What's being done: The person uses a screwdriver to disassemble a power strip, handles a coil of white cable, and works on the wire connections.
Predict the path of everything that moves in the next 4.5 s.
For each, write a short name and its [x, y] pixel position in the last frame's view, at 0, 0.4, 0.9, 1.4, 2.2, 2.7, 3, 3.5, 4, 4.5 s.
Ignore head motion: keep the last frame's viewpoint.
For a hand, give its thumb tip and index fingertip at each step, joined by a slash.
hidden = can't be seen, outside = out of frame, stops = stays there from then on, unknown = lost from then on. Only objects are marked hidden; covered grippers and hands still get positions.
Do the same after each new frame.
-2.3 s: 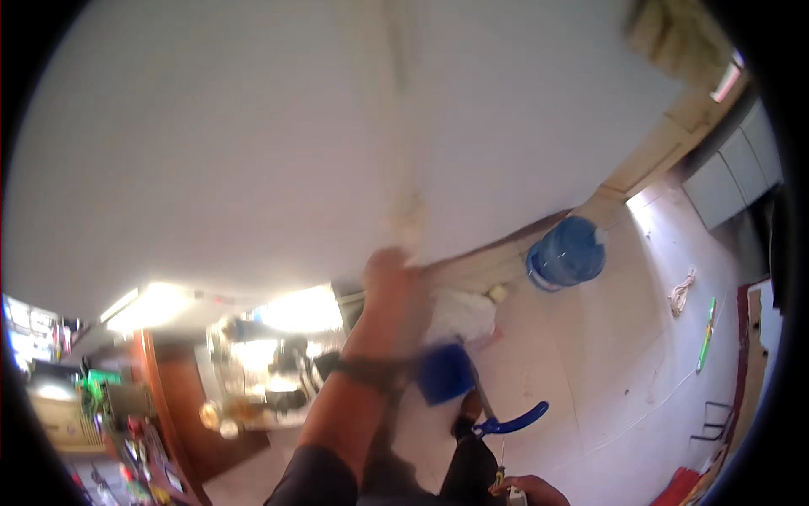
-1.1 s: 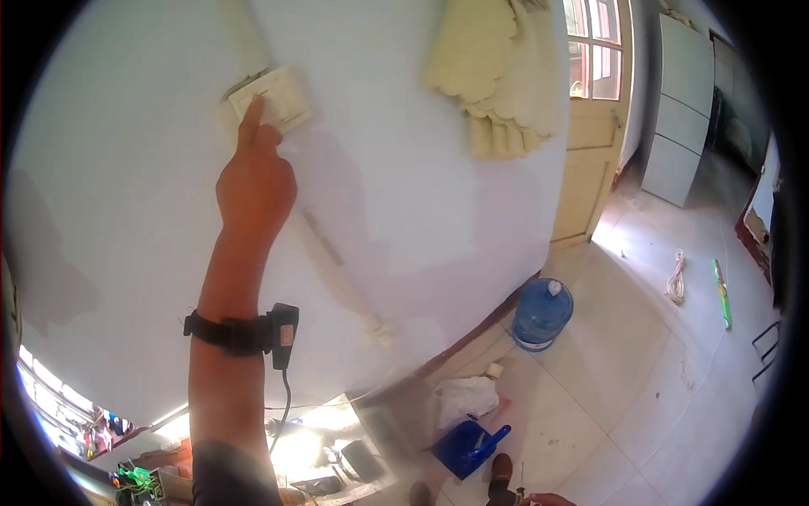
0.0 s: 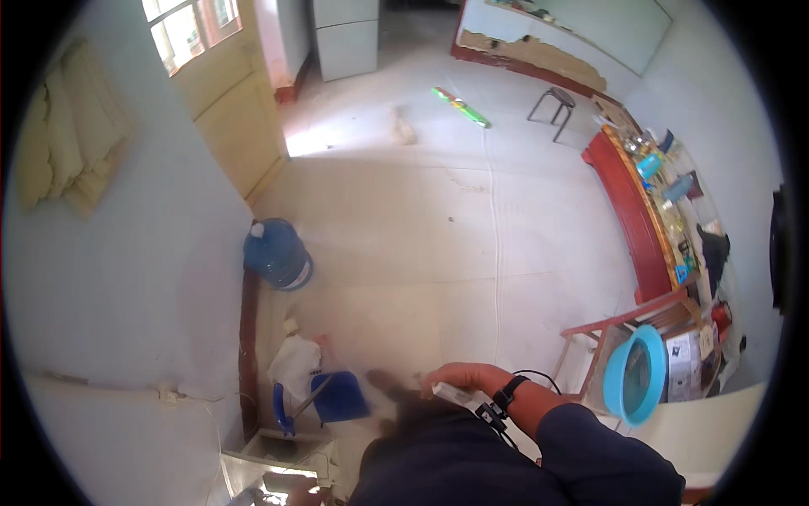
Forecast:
yellow and grey screwdriver: [421, 381] [466, 402] [514, 374] [546, 296] [528, 157] [489, 91] [459, 72] [417, 61] [420, 89] [415, 88]
white power strip: [455, 396] [489, 416] [535, 398] [564, 321] [549, 171] [512, 97] [481, 72] [436, 57] [425, 82] [417, 84]
left hand: [325, 491]/[316, 478] [345, 486]/[337, 476] [383, 431]/[372, 425] [416, 335]/[406, 334] [433, 187]/[424, 192] [433, 143]/[425, 151] [423, 124]/[417, 131] [400, 111]/[392, 114] [399, 144]/[386, 143] [376, 152]/[373, 150]
right hand: [421, 380]/[420, 393] [466, 400]/[465, 412] [516, 373]/[510, 388] [550, 292]/[542, 310] [532, 153]/[528, 169] [494, 88]/[493, 101] [464, 67]/[464, 78] [424, 55]/[423, 66] [426, 75]/[425, 87] [418, 75]/[417, 89]

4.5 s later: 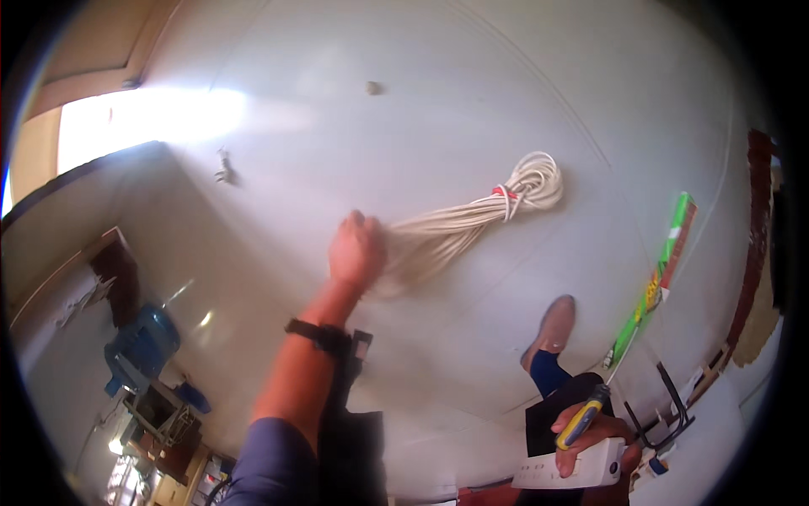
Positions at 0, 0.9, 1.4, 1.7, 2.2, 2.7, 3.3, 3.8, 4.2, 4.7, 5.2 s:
coil of white cable: [455, 225] [291, 149] [282, 199] [210, 406] outside outside outside outside outside [191, 505] [196, 478]
yellow and grey screwdriver: [590, 409] [533, 392] [487, 416] outside hidden hidden outside outside outside [202, 505] [209, 480]
white power strip: [571, 467] [518, 454] [508, 471] outside hidden hidden outside outside outside outside [217, 494]
small roll of tape: hidden hidden [226, 300] [278, 503] outside outside outside outside outside outside [192, 487]
small grey plug: [224, 168] [243, 178] hidden hidden hidden hidden hidden hidden hidden hidden hidden
red cable tie: [503, 194] [299, 93] [264, 133] [161, 379] outside hidden hidden outside outside [183, 498] [186, 472]
left hand: [366, 246]/[365, 233] [251, 199]/[241, 195] [277, 254]/[265, 249] [246, 409]/[237, 399] outside outside outside outside outside [211, 493]/[214, 488] [225, 471]/[226, 464]
right hand: [640, 447]/[560, 451] [590, 437]/[513, 430] [526, 445]/[482, 441] outside unknown

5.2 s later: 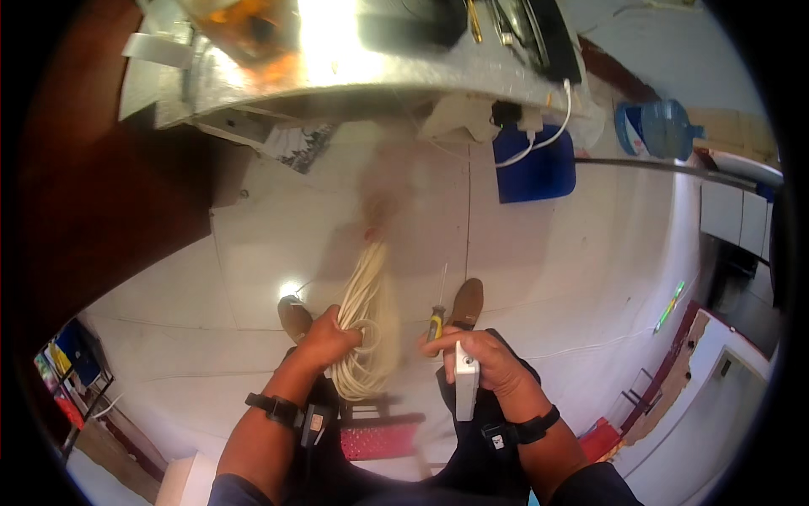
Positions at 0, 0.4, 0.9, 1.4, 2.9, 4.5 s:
coil of white cable: [367, 293] [400, 269] [426, 305] [432, 376] [367, 474] [367, 474]
yellow and grey screwdriver: [437, 319] [488, 282] [533, 340] [523, 372] [535, 366] [437, 409]
white power strip: [465, 379] [499, 334] [515, 397] [502, 408] [512, 401] [451, 416]
small roll of tape: [367, 334] [385, 322] [390, 320] [394, 317] [431, 308] [431, 308]
red cable tie: [373, 235] [403, 226] [404, 224] [400, 240] [406, 215] [406, 215]
left hand: [358, 331]/[354, 316] [384, 322]/[383, 311] [396, 315]/[397, 303] [397, 324]/[396, 317] [334, 263]/[329, 260] [416, 387]/[415, 357]
right hand: [466, 330]/[429, 348] [532, 314]/[472, 313] [579, 400]/[501, 371] [551, 385]/[501, 367] [557, 382]/[511, 359] [477, 403]/[423, 379]

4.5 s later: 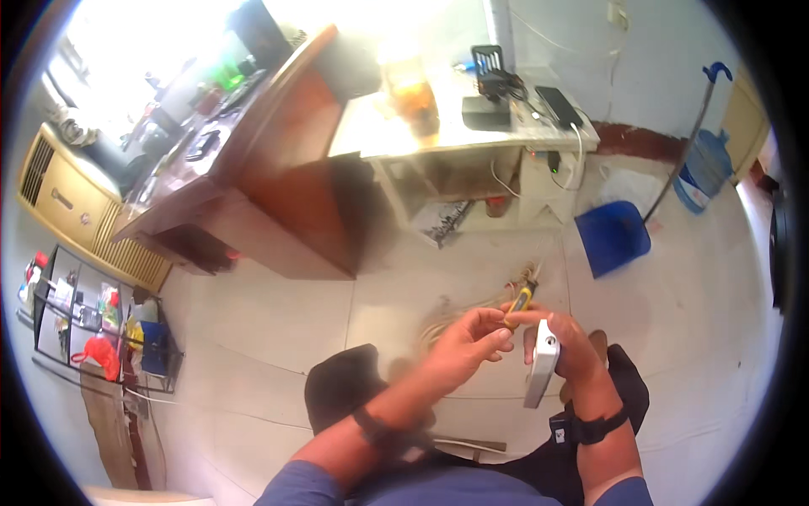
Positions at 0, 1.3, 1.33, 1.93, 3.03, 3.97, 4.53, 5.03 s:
coil of white cable: [442, 324] [442, 324] [442, 324] [442, 324] [442, 324] [466, 215] [440, 211] [401, 317]
yellow and grey screwdriver: [521, 301] [157, 178] [158, 178] [166, 169] stops
white power strip: [542, 362] [533, 369] [534, 369] [523, 350] [506, 387] hidden hidden hidden
red cable tie: [513, 290] [513, 290] [513, 290] [513, 290] [513, 290] [510, 291] [481, 280] [467, 294]
left hand: [508, 332]/[509, 318] [179, 177]/[167, 186] [179, 177]/[167, 186] [481, 377]/[479, 348] [488, 394]/[491, 374] [472, 371]/[470, 355] [463, 357]/[464, 330] [479, 343]/[478, 310]
right hand: [560, 312]/[513, 318] [544, 324]/[494, 322] [543, 324]/[493, 322] [555, 284]/[514, 295] [495, 355]/[502, 357] [502, 309]/[511, 320] [485, 303]/[484, 304] [465, 317]/[473, 313]

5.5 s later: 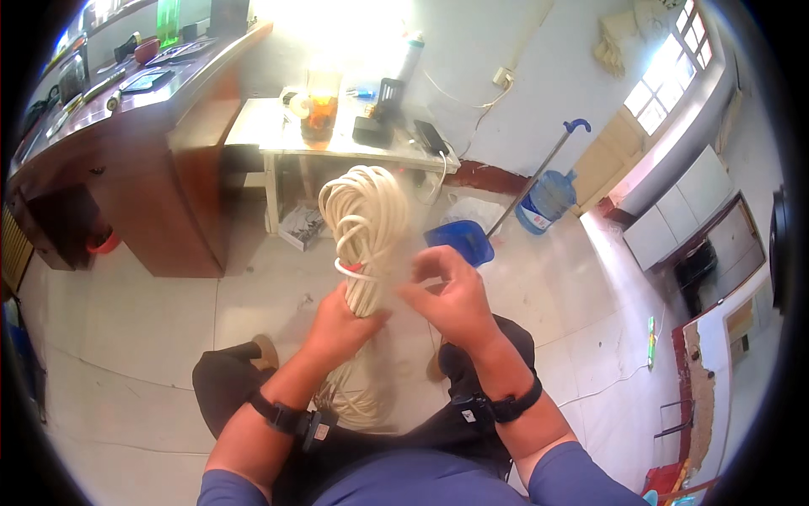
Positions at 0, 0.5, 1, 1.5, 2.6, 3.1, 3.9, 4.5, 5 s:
coil of white cable: [362, 285] [367, 274] [369, 268] [363, 280] [360, 299] [364, 296] [351, 296] [339, 281] [338, 281]
red cable tie: [353, 268] [355, 265] [342, 275] hidden [358, 298] [362, 299] [357, 297] [343, 284] [344, 282]
left hand: [390, 310]/[381, 279] [381, 302]/[360, 284] [382, 283]/[349, 237] [359, 262]/[342, 235] [351, 244]/[356, 248] [349, 254]/[355, 245] [349, 254]/[353, 249] [325, 239]/[327, 235] [323, 239]/[321, 236]
right hand: [402, 275]/[413, 266] [386, 226]/[396, 207] [377, 240]/[382, 228] [368, 254]/[368, 233] [375, 263]/[360, 250] [369, 267]/[359, 256] [374, 262]/[366, 244] [369, 288]/[359, 286] [358, 310]/[365, 285]

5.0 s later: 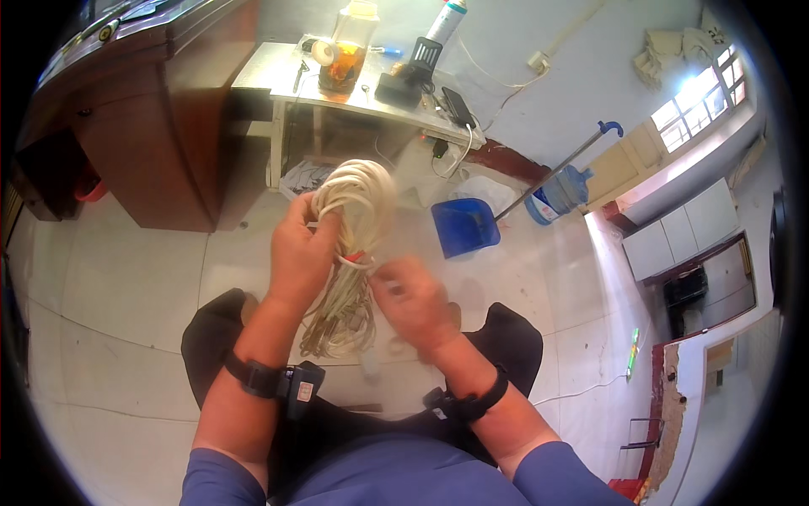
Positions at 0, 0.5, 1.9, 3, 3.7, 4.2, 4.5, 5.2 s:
coil of white cable: [348, 257] [360, 260] [437, 270] [470, 286] [470, 288] [477, 280] [470, 264] [358, 218]
red cable tie: [354, 258] [357, 266] [448, 238] [412, 292] [430, 267] [425, 248] [410, 244] [554, 297]
left hand: [337, 207]/[334, 202] [339, 207]/[332, 207] [347, 226]/[353, 236] [280, 168]/[268, 178] [487, 235]/[475, 212] [466, 330]/[457, 271] [456, 304]/[446, 272] [294, 157]/[301, 156]
right hand: [366, 291]/[377, 263] [344, 279]/[353, 259] [454, 239]/[443, 230] [447, 269]/[445, 261] [482, 258]/[473, 260] [498, 251]/[487, 247] [513, 243]/[491, 236] [593, 273]/[584, 270]

